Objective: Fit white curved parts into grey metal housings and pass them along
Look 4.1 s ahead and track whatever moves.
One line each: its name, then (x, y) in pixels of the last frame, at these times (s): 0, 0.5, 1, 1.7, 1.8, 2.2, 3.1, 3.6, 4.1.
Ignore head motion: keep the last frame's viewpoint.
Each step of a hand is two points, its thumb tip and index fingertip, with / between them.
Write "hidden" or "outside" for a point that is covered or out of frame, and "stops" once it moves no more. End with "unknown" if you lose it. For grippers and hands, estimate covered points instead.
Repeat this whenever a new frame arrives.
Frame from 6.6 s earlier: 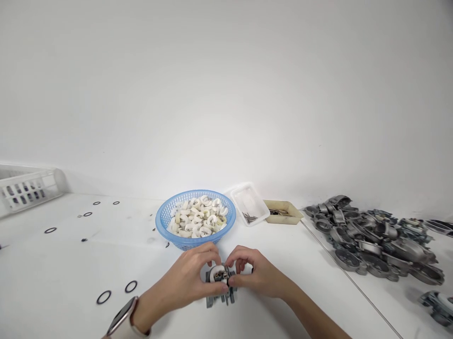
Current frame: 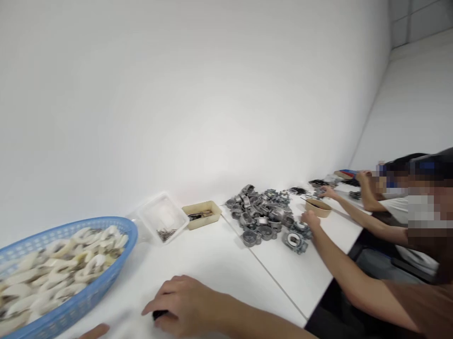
small black cylindrical part: (160, 315) (171, 300) (172, 310) (163, 309) (160, 316) (163, 320) (142, 334) (147, 338) (146, 335)
right hand: (155, 327)/(144, 314) (157, 322)/(164, 305) (166, 322)/(167, 320) (164, 318)/(149, 310) (164, 319)/(147, 314) (169, 326)/(147, 325) outside/(131, 338) outside/(144, 336) outside

